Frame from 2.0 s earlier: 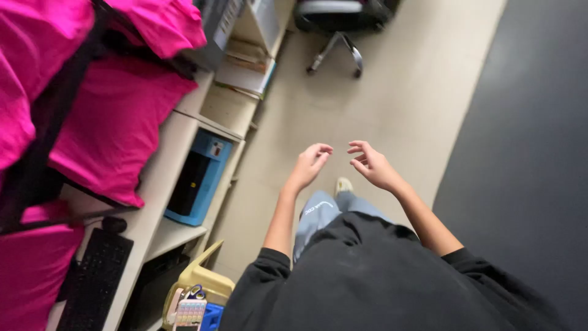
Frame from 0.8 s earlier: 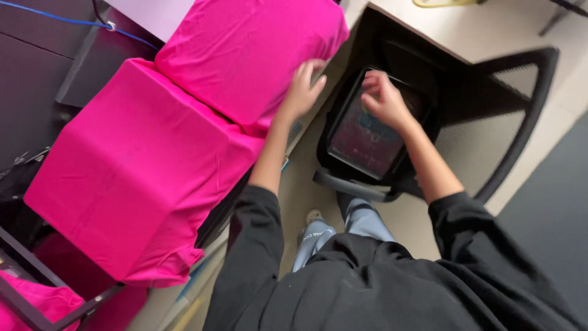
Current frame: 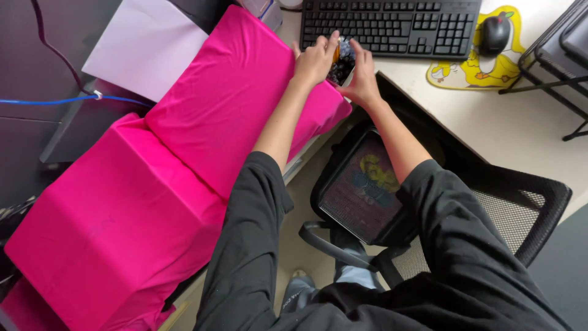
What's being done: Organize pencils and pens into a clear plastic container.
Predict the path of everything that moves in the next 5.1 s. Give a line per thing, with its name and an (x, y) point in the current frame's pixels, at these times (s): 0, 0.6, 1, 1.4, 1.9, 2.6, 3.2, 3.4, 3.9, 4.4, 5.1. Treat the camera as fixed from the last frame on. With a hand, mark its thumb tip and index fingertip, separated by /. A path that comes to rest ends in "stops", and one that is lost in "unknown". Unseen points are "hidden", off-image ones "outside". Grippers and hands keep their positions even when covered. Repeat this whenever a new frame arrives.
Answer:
square pen holder box: (342, 64) (300, 165) (245, 312) outside outside outside outside outside outside outside outside
bunch of yellow pencils: (335, 52) (298, 155) (258, 299) outside outside outside outside outside outside outside outside
left hand: (334, 36)/(327, 45) (289, 170)/(290, 151) (284, 316)/(246, 291) outside outside outside outside outside outside outside outside
right hand: (330, 88)/(353, 38) (312, 180)/(321, 143) (286, 306)/(256, 274) outside outside outside outside outside outside outside outside

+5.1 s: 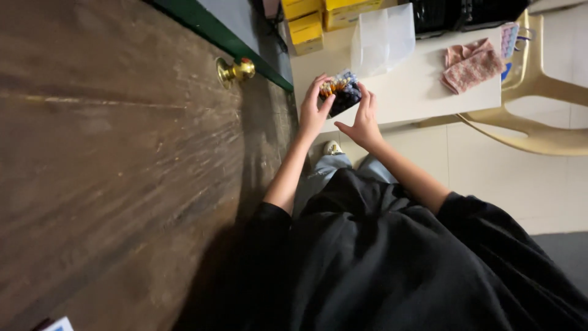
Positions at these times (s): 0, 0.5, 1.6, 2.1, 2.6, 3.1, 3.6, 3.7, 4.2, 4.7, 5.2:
bunch of yellow pencils: (331, 88) (333, 83) (331, 84) (328, 86) (329, 85) (332, 81) (327, 76) (325, 76) (319, 73) (312, 66) (287, 65)
left hand: (333, 95)/(328, 77) (329, 88)/(327, 75) (329, 90)/(322, 79) (330, 89)/(322, 80) (331, 90)/(324, 83) (343, 91)/(342, 76) (336, 81)/(336, 79) (334, 80)/(334, 77) (328, 72)/(331, 75) (321, 65)/(323, 66) (296, 62)/(298, 62)
right hand: (337, 123)/(360, 83) (338, 91)/(333, 72) (334, 92)/(331, 79) (332, 97)/(328, 83) (332, 93)/(332, 83) (334, 89)/(331, 77) (353, 83)/(336, 57) (350, 81)/(340, 67) (325, 98)/(325, 76) (327, 87)/(332, 78) (335, 77)/(334, 71)

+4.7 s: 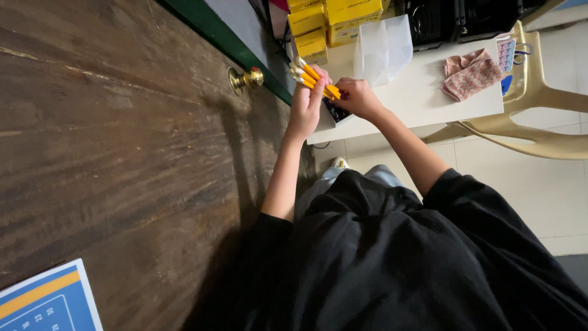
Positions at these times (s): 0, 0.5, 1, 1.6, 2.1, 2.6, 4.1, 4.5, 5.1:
bunch of yellow pencils: (316, 80) (291, 78) (313, 77) (302, 70) (334, 89) (352, 97) (349, 100) (330, 99) (342, 101)
pair of yellow pencils: hidden hidden (351, 89) (393, 53) (369, 69) (363, 74) hidden (359, 63) (359, 63)
left hand: (324, 79)/(326, 80) (300, 75)/(301, 75) (321, 77)/(323, 76) (303, 67)/(309, 66) (330, 76)/(334, 74) (349, 81)/(355, 79) (358, 78)/(367, 83) (335, 79)/(339, 82) (347, 80)/(351, 82)
right hand: (332, 102)/(337, 93) (339, 92)/(338, 87) (341, 95)/(336, 87) (391, 58)/(389, 49) (369, 71)/(364, 59) (369, 74)/(366, 65) (368, 53)/(363, 51) (405, 28)/(403, 24) (394, 52)/(393, 48)

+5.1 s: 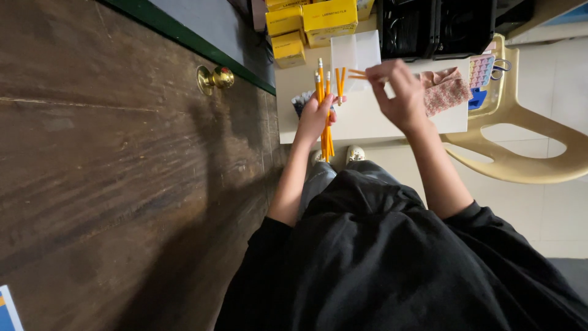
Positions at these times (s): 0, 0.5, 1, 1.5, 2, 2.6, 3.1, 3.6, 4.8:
bunch of yellow pencils: (324, 114) (330, 113) (331, 113) (310, 115) (319, 111) (322, 110) (322, 100) (324, 103) (322, 107)
left hand: (330, 94)/(334, 94) (338, 95)/(340, 97) (343, 101)/(346, 102) (314, 97)/(320, 103) (321, 93)/(328, 92) (327, 95)/(330, 87) (330, 84)/(332, 87) (332, 87)/(335, 84) (332, 88)/(334, 84)
right hand: (375, 76)/(373, 73) (356, 95)/(346, 84) (341, 87)/(335, 73) (387, 47)/(388, 40) (367, 75)/(373, 70) (350, 124)/(340, 113) (353, 132)/(347, 121) (343, 116)/(337, 107) (343, 105)/(337, 87)

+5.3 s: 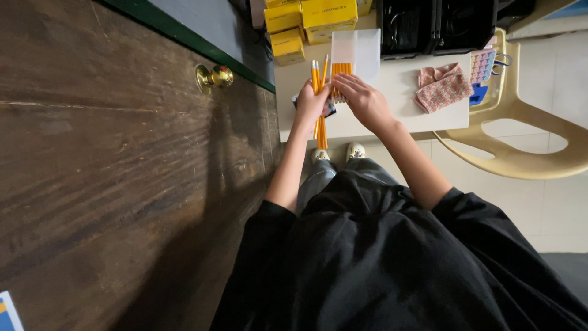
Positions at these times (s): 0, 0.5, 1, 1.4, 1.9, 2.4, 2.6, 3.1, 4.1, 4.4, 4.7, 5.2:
square pen holder box: (311, 103) (311, 103) (311, 103) (311, 103) (311, 103) (311, 103) (311, 103) (311, 103) (311, 103) (311, 103) (311, 103) (320, 116)
bunch of yellow pencils: (320, 103) (317, 107) (315, 105) (310, 109) (322, 123) (333, 106) (332, 92) (338, 81) (345, 84) (344, 85) (345, 86) (339, 96)
left hand: (329, 84)/(328, 83) (343, 105)/(332, 96) (340, 103)/(331, 85) (321, 87)/(329, 92) (337, 105)/(345, 115) (346, 111)/(348, 107) (351, 119)/(364, 94) (339, 109)/(350, 85) (346, 105)/(341, 82) (347, 105)/(343, 85) (349, 105)/(346, 84) (313, 107)/(309, 93)
right hand: (344, 95)/(334, 80) (350, 93)/(337, 79) (344, 110)/(336, 82) (352, 78)/(348, 60) (333, 95)/(322, 88) (340, 107)/(330, 98) (344, 119)/(333, 114) (346, 118)/(337, 110) (352, 104)/(353, 88) (351, 102)/(356, 86) (354, 101)/(357, 87) (366, 111)/(363, 109)

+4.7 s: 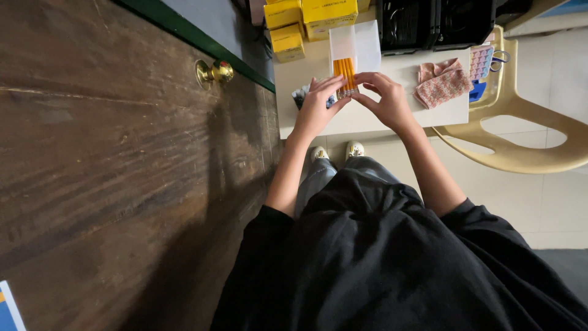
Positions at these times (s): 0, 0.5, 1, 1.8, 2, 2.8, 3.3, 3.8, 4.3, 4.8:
square pen holder box: (307, 97) (320, 103) (313, 109) (309, 113) stops
bunch of translucent white pens: hidden (312, 94) (305, 99) (307, 102) (307, 101) (305, 102) (303, 100) (301, 100) (319, 102) (372, 104)
left hand: (348, 99)/(345, 79) (313, 102)/(308, 88) (305, 109)/(298, 94) (311, 106)/(306, 96) (311, 107)/(305, 96) (302, 104)/(292, 93) (304, 104)/(295, 93) (308, 104)/(300, 88) (324, 102)/(327, 85) (375, 113)/(381, 102)
right hand: (353, 95)/(356, 81) (365, 107)/(363, 105) (322, 116)/(316, 105) (317, 105)/(312, 97) (315, 108)/(310, 97) (308, 105)/(305, 98) (305, 100)/(303, 98) (304, 97)/(298, 93) (324, 103)/(316, 94) (389, 93)/(391, 75)

